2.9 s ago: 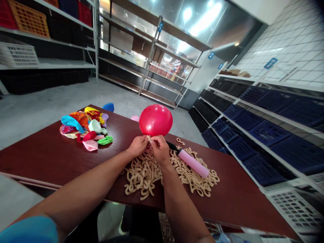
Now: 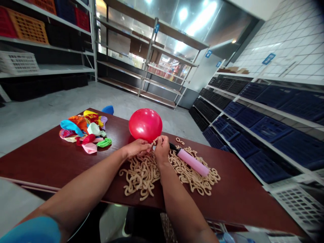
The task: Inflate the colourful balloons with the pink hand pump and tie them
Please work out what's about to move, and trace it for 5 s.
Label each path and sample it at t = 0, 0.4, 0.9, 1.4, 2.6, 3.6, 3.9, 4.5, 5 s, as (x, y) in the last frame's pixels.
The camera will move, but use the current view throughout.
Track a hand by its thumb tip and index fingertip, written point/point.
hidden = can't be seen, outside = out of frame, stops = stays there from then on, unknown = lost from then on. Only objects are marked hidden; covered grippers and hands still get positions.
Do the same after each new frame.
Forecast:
red balloon: (145, 126) (150, 119) (175, 110) (175, 110) hidden hidden hidden hidden hidden
green balloon: (104, 143) (104, 143) (104, 143) (108, 144) (155, 145) (133, 130) (126, 132) (121, 129) (119, 127)
pink hand pump: (190, 160) (190, 160) (190, 160) (190, 160) (190, 160) (190, 160) (184, 155) (157, 148) (155, 146)
beige balloon tie: (153, 144) (150, 131) hidden hidden hidden hidden hidden hidden hidden
left hand: (153, 146)/(148, 151) (147, 130)/(145, 136) (150, 131)/(148, 130) (112, 140)/(109, 140) (133, 136)/(134, 138) (140, 126)/(143, 125) (128, 124)/(131, 124) (129, 124)/(130, 122) (129, 123)/(130, 121)
right hand: (160, 138)/(158, 139) (155, 139)/(156, 134) (155, 140)/(156, 134) (153, 141)/(153, 135) (156, 137)/(155, 138) (167, 136)/(168, 134) (185, 159)/(189, 154) (162, 156)/(162, 146) (159, 154)/(161, 143)

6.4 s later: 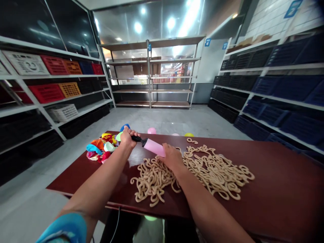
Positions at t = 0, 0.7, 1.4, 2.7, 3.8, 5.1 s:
green balloon: (119, 136) (119, 119) (99, 101) (118, 114) (98, 96) (103, 105)
left hand: (127, 126)/(129, 133) (133, 116)/(133, 126) (117, 99)/(116, 109) (137, 116)/(137, 126) (124, 103)/(123, 113) (129, 110)/(128, 120)

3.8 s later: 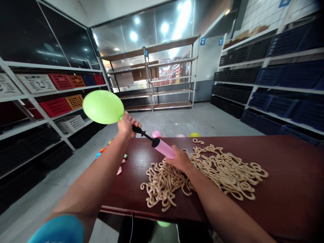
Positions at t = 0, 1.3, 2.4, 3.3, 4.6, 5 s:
green balloon: (103, 107) (108, 115) (118, 122) (117, 121) (76, 96) (113, 115)
left hand: (128, 111)/(127, 120) (133, 117)/(133, 126) (141, 123)/(142, 132) (140, 123)/(141, 132) (116, 106)/(115, 115) (139, 122)/(140, 131)

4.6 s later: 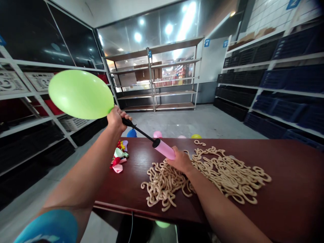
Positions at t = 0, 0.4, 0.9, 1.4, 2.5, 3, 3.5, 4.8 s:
green balloon: (81, 95) (116, 114) (77, 96) (116, 118) (103, 115) (104, 110) (92, 107) (99, 114)
left hand: (119, 105)/(118, 114) (142, 121)/(142, 130) (118, 108)/(116, 116) (143, 124)/(143, 132) (134, 121)/(133, 129) (133, 116)/(133, 124) (128, 116)/(127, 123) (133, 120)/(132, 126)

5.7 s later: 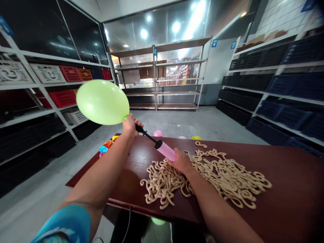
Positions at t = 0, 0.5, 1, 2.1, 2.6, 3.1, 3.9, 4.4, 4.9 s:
green balloon: (103, 102) (102, 103) (107, 119) hidden (151, 130) (175, 131) (162, 124) (142, 122) (159, 133)
pink hand pump: (165, 149) (164, 148) (163, 151) (208, 167) (193, 165) stops
left hand: (133, 113)/(132, 120) (134, 115)/(133, 122) (136, 125)/(135, 131) unknown
right hand: (169, 160)/(173, 154) (168, 159)/(172, 152) (169, 161)/(172, 154) (183, 156)/(185, 149) (152, 155)/(153, 146) (157, 150)/(154, 149) (152, 157)/(153, 154) (157, 150)/(158, 152) (158, 148)/(162, 150)

